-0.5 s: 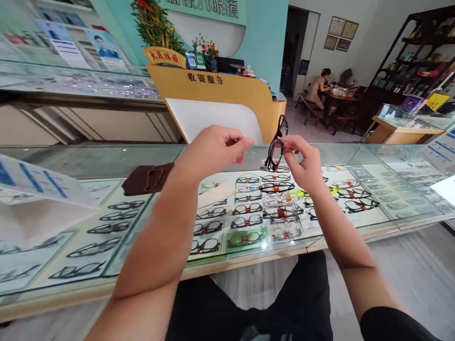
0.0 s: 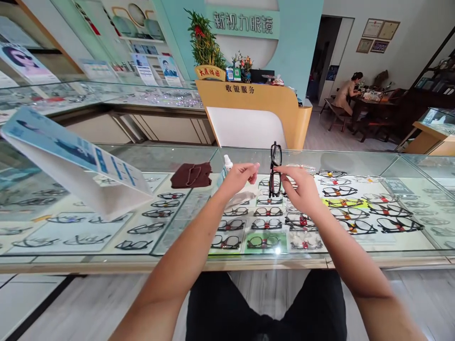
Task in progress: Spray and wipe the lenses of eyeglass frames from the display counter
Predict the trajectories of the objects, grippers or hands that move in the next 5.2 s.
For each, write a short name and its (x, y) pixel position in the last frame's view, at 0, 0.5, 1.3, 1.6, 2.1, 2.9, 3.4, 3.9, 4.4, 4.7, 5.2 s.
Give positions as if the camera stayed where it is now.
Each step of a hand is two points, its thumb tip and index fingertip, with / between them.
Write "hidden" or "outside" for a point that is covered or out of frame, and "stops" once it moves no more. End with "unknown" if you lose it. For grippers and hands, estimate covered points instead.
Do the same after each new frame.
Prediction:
black-framed eyeglasses: (275, 170) (269, 173) (274, 177) (275, 178) (274, 183) (285, 171) (294, 162) (305, 158) (306, 161) (290, 171) (278, 179)
small white spray bottle: (227, 166) (227, 166) (227, 166) (227, 166) (227, 166) (227, 166) (227, 166) (227, 164) (235, 161) (254, 177) (246, 176)
left hand: (262, 163)/(253, 179) (268, 172)/(268, 173) (278, 180)/(269, 179) (273, 176)/(268, 176) (250, 162)/(253, 162) (278, 188)/(278, 183) (274, 181)/(271, 176) (234, 165)/(223, 156) (244, 166)/(241, 165) (245, 158)/(258, 183) (234, 154)/(248, 187)
right hand: (285, 179)/(270, 172) (276, 184)/(262, 176) (275, 178)/(277, 181) (276, 179)/(279, 181) (275, 183)/(278, 186) (288, 169)/(291, 175) (298, 162)/(295, 163) (311, 156)/(305, 161) (312, 159)/(305, 164) (293, 170)/(292, 177) (277, 180)/(280, 185)

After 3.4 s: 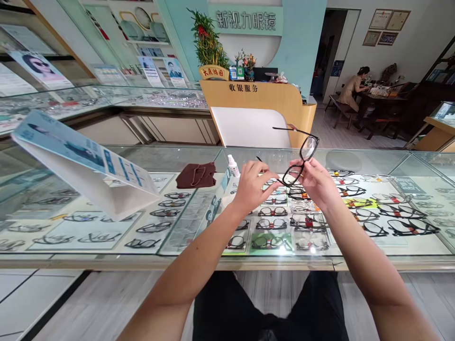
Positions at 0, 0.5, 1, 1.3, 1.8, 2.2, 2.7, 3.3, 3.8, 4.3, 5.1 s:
black-framed eyeglasses: (300, 160) (312, 156) (313, 160) (296, 170) (283, 179) (281, 180) (290, 173) (293, 171) stops
small white spray bottle: (233, 168) (231, 163) (239, 160) (259, 177) (251, 175) (261, 181) (267, 186) (233, 159) (230, 164) (231, 167) (231, 167)
left hand: (279, 180)/(276, 175) (239, 164)/(227, 155) (248, 165)/(245, 164) (249, 157)/(263, 182) (238, 153)/(253, 186) (269, 166)/(263, 190) (276, 173)/(267, 194) (241, 164)/(239, 161) (238, 170)/(236, 166) (236, 162)/(222, 155) (258, 190)/(253, 189)
right hand: (305, 160)/(301, 161) (318, 154)/(312, 159) (319, 157)/(311, 163) (300, 169)/(298, 176) (282, 180)/(285, 184) (279, 183)/(282, 186) (288, 172)/(289, 179) (293, 169)/(297, 174) (293, 169)/(295, 174) (293, 169)/(296, 174) (295, 168)/(299, 174)

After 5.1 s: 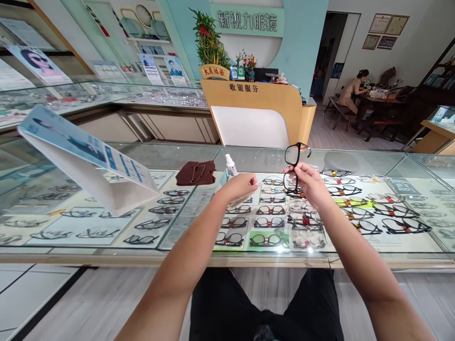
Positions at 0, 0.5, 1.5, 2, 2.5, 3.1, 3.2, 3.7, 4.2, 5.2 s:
black-framed eyeglasses: (293, 168) (293, 168) (290, 170) (290, 170) (302, 164) (298, 166) (297, 166) (293, 169) (291, 174) (295, 174)
cream cleaning cloth: (240, 198) (251, 183) (277, 187) (274, 185) (273, 186) (274, 191) (274, 191) (275, 192) (276, 196) (278, 198)
left hand: (256, 188)/(252, 187) (260, 165)/(256, 168) (274, 169)/(277, 172) (276, 169)/(275, 172) (276, 173)/(267, 169) (271, 177)/(276, 176) (269, 178)/(276, 176) (271, 177)/(277, 175) (282, 182)/(276, 181) (284, 185)/(277, 185)
right hand: (293, 166)/(297, 172) (294, 166)/(298, 172) (290, 171)/(291, 176) (291, 171)/(293, 176) (307, 159)/(303, 165) (302, 162)/(300, 168) (301, 163)/(298, 168) (297, 167)/(297, 172) (295, 175)/(294, 177) (301, 174)/(297, 174)

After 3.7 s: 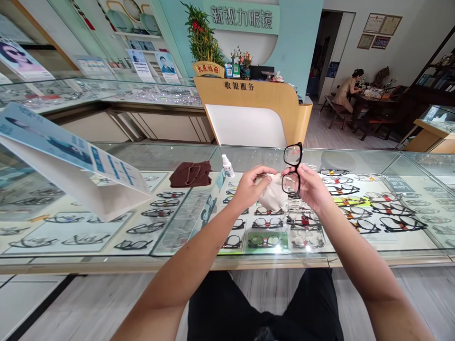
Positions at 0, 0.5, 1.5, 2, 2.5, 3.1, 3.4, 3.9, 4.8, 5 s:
black-framed eyeglasses: (292, 170) (291, 174) (295, 175) (294, 178) (290, 179) (265, 182) (272, 182) hidden hidden hidden
cream cleaning cloth: (273, 192) (275, 196) (276, 199) (276, 203) (272, 203) (242, 207) (253, 207) (256, 206) (261, 208) (262, 208)
left hand: (270, 178)/(276, 176) (281, 182)/(275, 182) (283, 185)/(276, 186) (281, 190)/(275, 189) (276, 186)/(268, 187) (251, 182)/(242, 181) (262, 191)/(253, 189) (266, 189)/(257, 190) (270, 192)/(260, 192) (271, 191)/(261, 190)
right hand: (296, 167)/(296, 173) (295, 176)/(293, 178) (301, 175)/(296, 175) (300, 179)/(294, 179) (296, 179)/(293, 183) (261, 201)/(261, 205) (267, 197)/(265, 198) (264, 189)/(264, 190) (263, 185)/(266, 185) (263, 183)/(268, 190)

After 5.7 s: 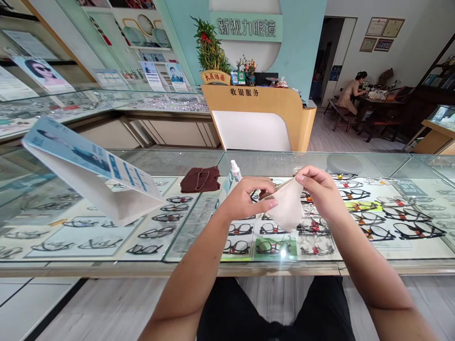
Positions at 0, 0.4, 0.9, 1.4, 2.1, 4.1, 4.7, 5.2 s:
black-framed eyeglasses: hidden hidden hidden hidden hidden (288, 181) (294, 173) (288, 175)
cream cleaning cloth: (287, 205) (289, 197) (285, 188) (286, 187) (291, 199) hidden (271, 189) (276, 195)
left hand: (281, 203)/(271, 205) (273, 195)/(265, 203) (277, 187)/(266, 170) (267, 171)/(260, 176) (272, 179)/(288, 186) unknown
right hand: (294, 175)/(298, 183) (303, 168)/(307, 174) (302, 165)/(305, 173) (306, 162)/(307, 170) (304, 161)/(305, 170) (287, 176)/(286, 182) (297, 168)/(296, 174) (285, 173)/(291, 181)

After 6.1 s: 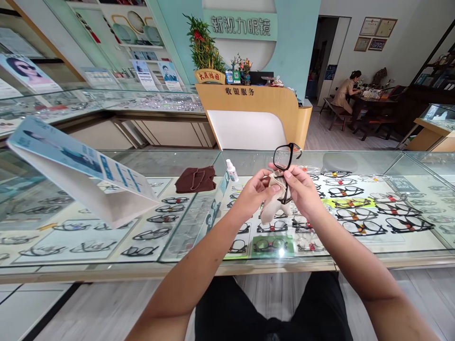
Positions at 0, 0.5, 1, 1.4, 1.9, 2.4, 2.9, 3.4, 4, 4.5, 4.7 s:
cream cleaning cloth: (272, 199) (273, 200) (274, 199) (271, 201) (271, 200) (269, 195) (276, 193) (272, 188) (276, 193) (271, 195) (269, 194)
left hand: (284, 184)/(276, 179) (283, 185)/(276, 173) (285, 187)/(279, 172) (284, 191)/(276, 196) (282, 191)/(281, 197) (285, 185)/(277, 192) (284, 187)/(280, 190) (288, 187)/(278, 187) (284, 187)/(284, 189) (277, 177)/(280, 184) (266, 168)/(276, 177)

